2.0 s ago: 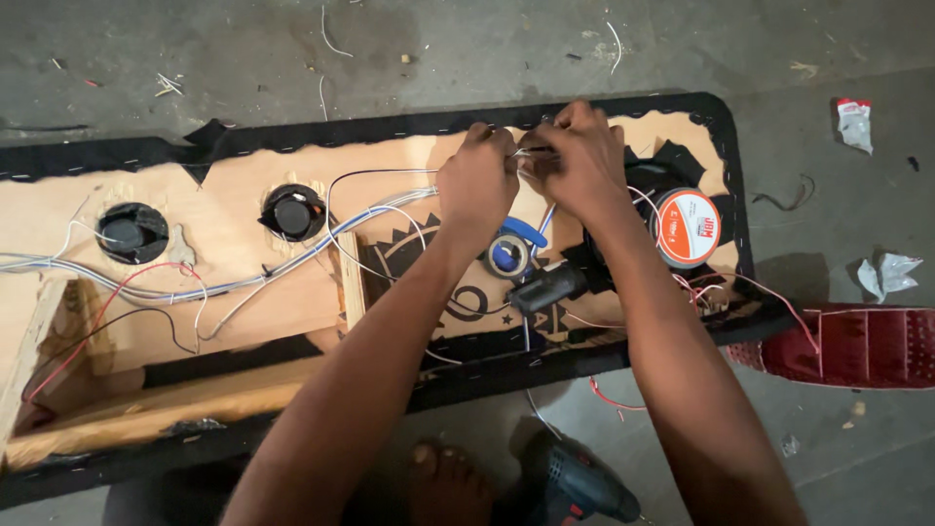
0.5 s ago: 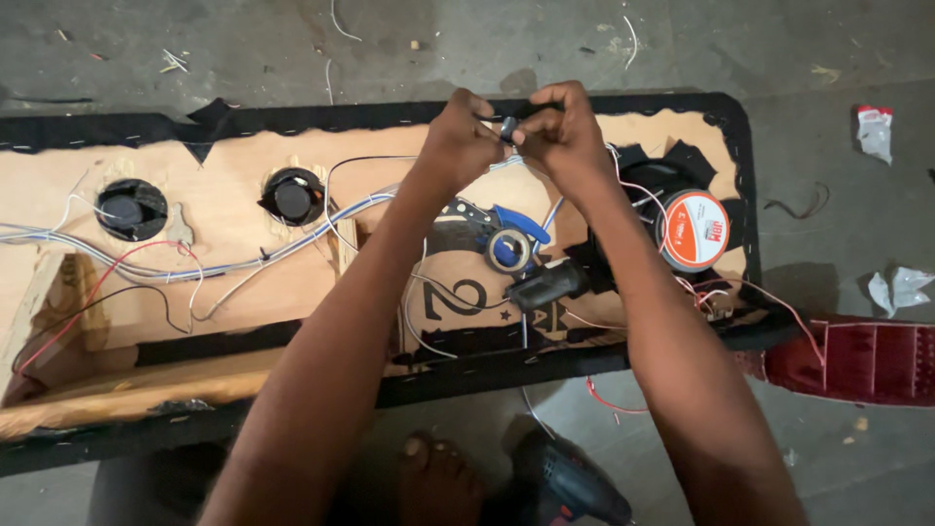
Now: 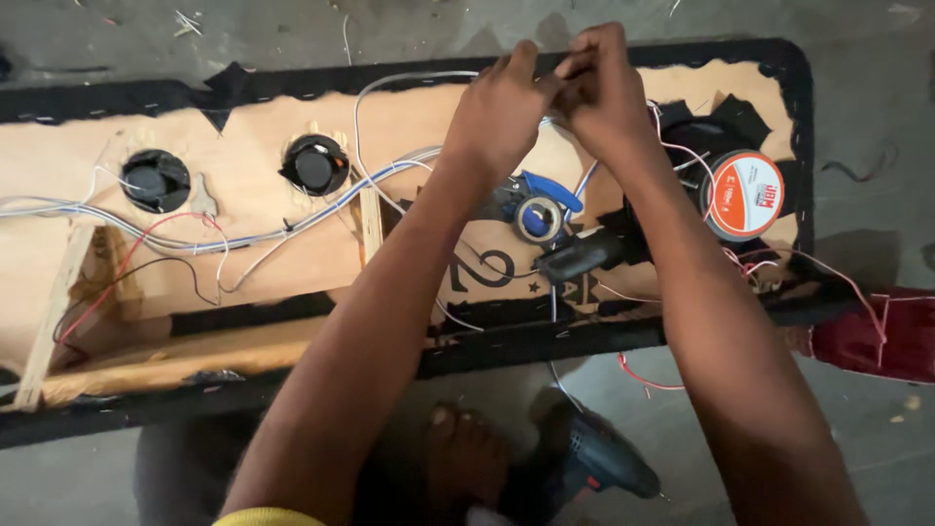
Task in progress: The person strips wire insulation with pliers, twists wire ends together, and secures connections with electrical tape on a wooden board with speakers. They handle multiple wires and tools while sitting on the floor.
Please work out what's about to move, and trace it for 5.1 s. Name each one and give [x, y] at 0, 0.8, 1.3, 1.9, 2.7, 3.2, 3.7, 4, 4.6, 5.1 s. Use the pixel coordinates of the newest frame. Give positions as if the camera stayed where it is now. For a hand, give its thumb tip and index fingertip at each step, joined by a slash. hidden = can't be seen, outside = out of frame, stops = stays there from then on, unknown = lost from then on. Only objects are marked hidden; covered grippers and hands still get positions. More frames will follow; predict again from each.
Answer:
looped white and black wire: [371, 86] [371, 96] [367, 102] [372, 110] [381, 93] [378, 87] [382, 93] [381, 99] stops
left hand: [532, 102]/[550, 81] [520, 93]/[519, 91] [524, 93]/[528, 105] [529, 91]/[538, 72] [536, 107]/[533, 93] [541, 94]/[532, 106] [540, 108]/[536, 95] stops
right hand: [557, 100]/[573, 51] [550, 114]/[555, 90] [546, 85]/[560, 88] [545, 77]/[558, 75] [562, 115]/[555, 68] [550, 118]/[546, 87] [546, 117]/[554, 88] [547, 101]/[552, 92] [544, 85]/[549, 81] [547, 102]/[549, 77]

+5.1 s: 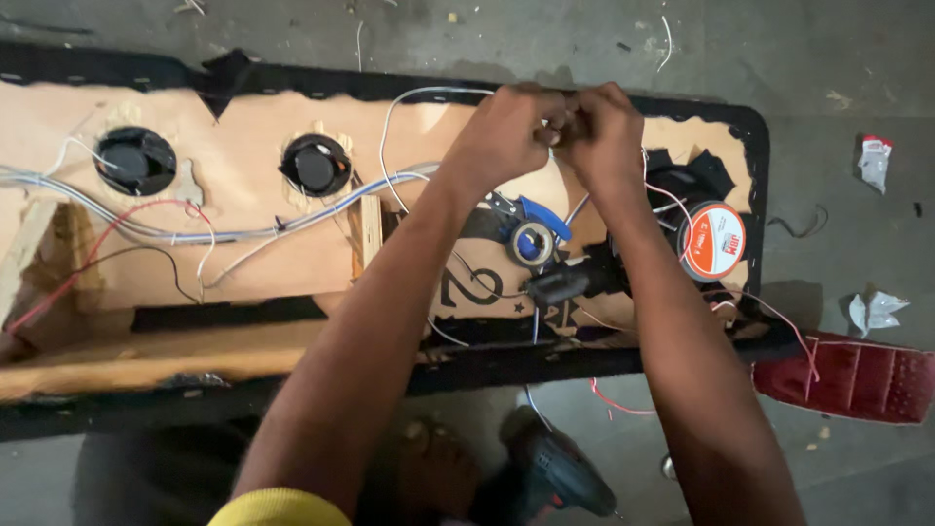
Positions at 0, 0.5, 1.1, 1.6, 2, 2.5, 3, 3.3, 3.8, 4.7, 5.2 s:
looped white and black wire: [397, 98] [396, 86] [399, 65] [407, 74] [397, 77] [389, 79] [382, 59] [376, 84] [364, 87] [375, 75] [366, 88]
left hand: [543, 133]/[557, 117] [549, 125]/[553, 107] [544, 114]/[530, 114] [544, 124]/[540, 133] [543, 135]/[532, 132] [555, 120]/[540, 124] [538, 115]/[544, 108] [529, 115]/[527, 113] [526, 106]/[522, 104] [528, 114]/[535, 57] [520, 95]/[546, 28]
right hand: [564, 126]/[570, 103] [563, 135]/[577, 75] [552, 151]/[565, 99] [544, 146]/[568, 116] [566, 142]/[564, 118] [564, 125]/[567, 121] [560, 125]/[562, 111] [556, 119]/[558, 108] [550, 132]/[556, 118] [560, 125]/[549, 117] [587, 117]/[575, 87]

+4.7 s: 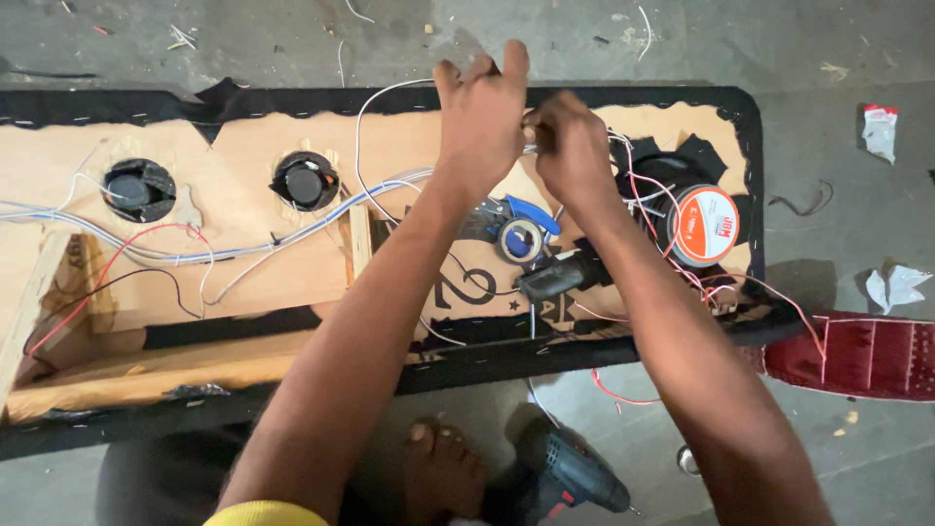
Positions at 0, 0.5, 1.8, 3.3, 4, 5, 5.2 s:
roll of black electrical tape: [520, 241] [520, 241] [607, 290] [601, 279] [610, 281] [597, 272] [614, 288]
looped white and black wire: [368, 99] [358, 135] stops
left hand: [516, 123]/[515, 68] [505, 106]/[521, 40] [606, 355]/[615, 313] [604, 327]/[607, 313] [610, 327]/[613, 310] [612, 305]/[608, 283] [616, 328]/[628, 317]
right hand: [548, 130]/[536, 124] [571, 121]/[556, 93] [639, 301]/[638, 260] [696, 280]/[657, 258] [685, 294]/[638, 283] [653, 306]/[660, 302] [707, 293]/[677, 265]

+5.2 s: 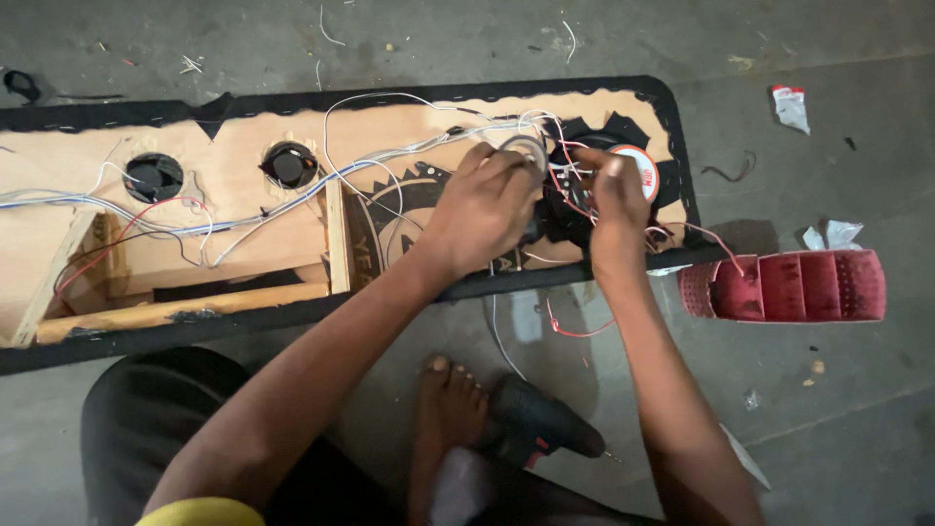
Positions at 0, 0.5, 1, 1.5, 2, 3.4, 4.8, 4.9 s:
roll of black electrical tape: [523, 155] [512, 128] [505, 110] [459, 131] [415, 150] stops
red and white speaker wires: [567, 152] [567, 152] [567, 152] [567, 152] [596, 186] [593, 200] [603, 175] [606, 207]
left hand: [532, 197]/[536, 178] [532, 234]/[535, 200] [524, 134]/[516, 131] [504, 88]/[506, 66] [549, 124]/[535, 123] [555, 126]/[559, 118] [564, 158]/[571, 123] [567, 158]/[575, 126]
right hand: [598, 167]/[580, 159] [536, 225]/[531, 213] [524, 178]/[522, 184] [540, 134]/[523, 164] [611, 78]/[597, 91] [556, 112]/[586, 76] [576, 140]/[588, 99] [576, 151]/[580, 109]

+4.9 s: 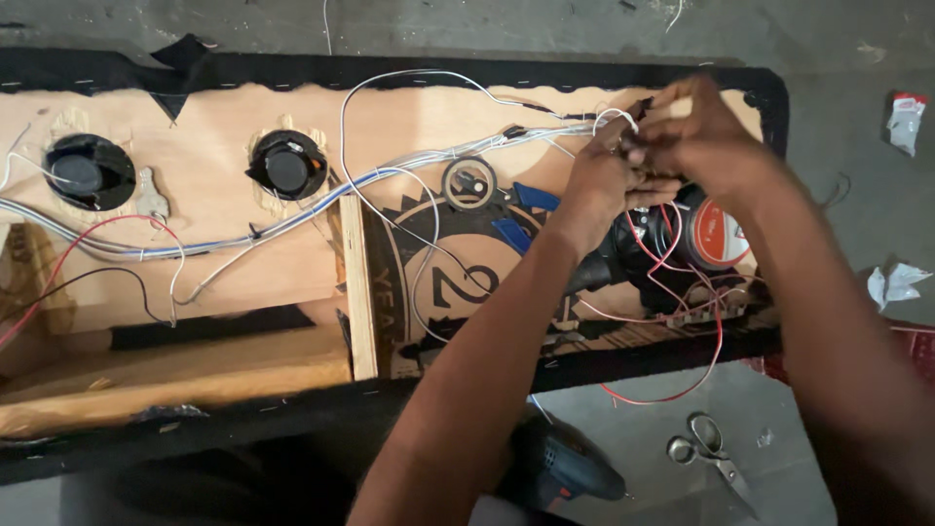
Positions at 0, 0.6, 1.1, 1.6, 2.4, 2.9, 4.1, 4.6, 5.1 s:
red and white speaker wires: [649, 212] [666, 218] [657, 212] [658, 206] [661, 209] [659, 207] [659, 187] [666, 209] [675, 220]
left hand: [633, 168]/[648, 122] [646, 155]/[640, 141] [650, 155]/[646, 159] [639, 162]/[626, 127] [641, 158]/[632, 122] [648, 160]/[637, 127] [631, 132]/[619, 135] [639, 144]/[609, 147] [650, 156]/[640, 140]
right hand: [645, 161]/[659, 101] [650, 120]/[644, 128] [651, 136]/[650, 129] [650, 132]/[652, 130] [637, 140]/[689, 90] [645, 156]/[635, 116] [648, 154]/[658, 112] [639, 139]/[651, 116] [630, 132]/[645, 122]

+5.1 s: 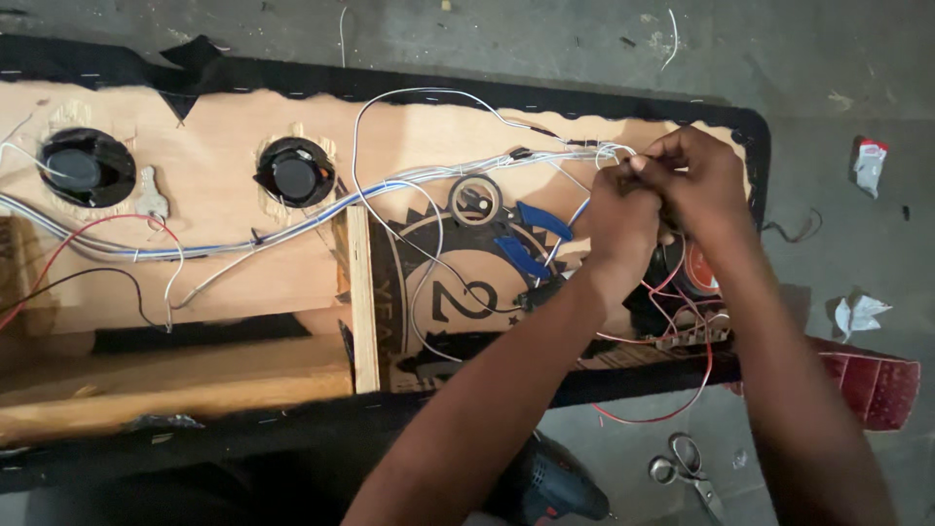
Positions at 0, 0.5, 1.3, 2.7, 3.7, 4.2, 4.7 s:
roll of black electrical tape: [473, 200] [473, 200] [473, 200] [473, 200] [503, 163] [518, 144] [598, 206]
red and white speaker wires: [672, 248] [649, 219] [652, 228] [648, 241] [629, 201] [680, 194] [680, 194]
left hand: [653, 185]/[643, 168] [647, 175]/[645, 155] [642, 180]/[636, 146] [636, 184]/[634, 149] [520, 183]/[528, 130] [516, 180]/[521, 165] [608, 251]/[618, 206]
right hand: [635, 161]/[650, 152] [650, 154]/[649, 158] [649, 155]/[691, 132] [643, 152]/[666, 127] [612, 149]/[630, 150] [579, 203]/[598, 179] [631, 183]/[637, 187]

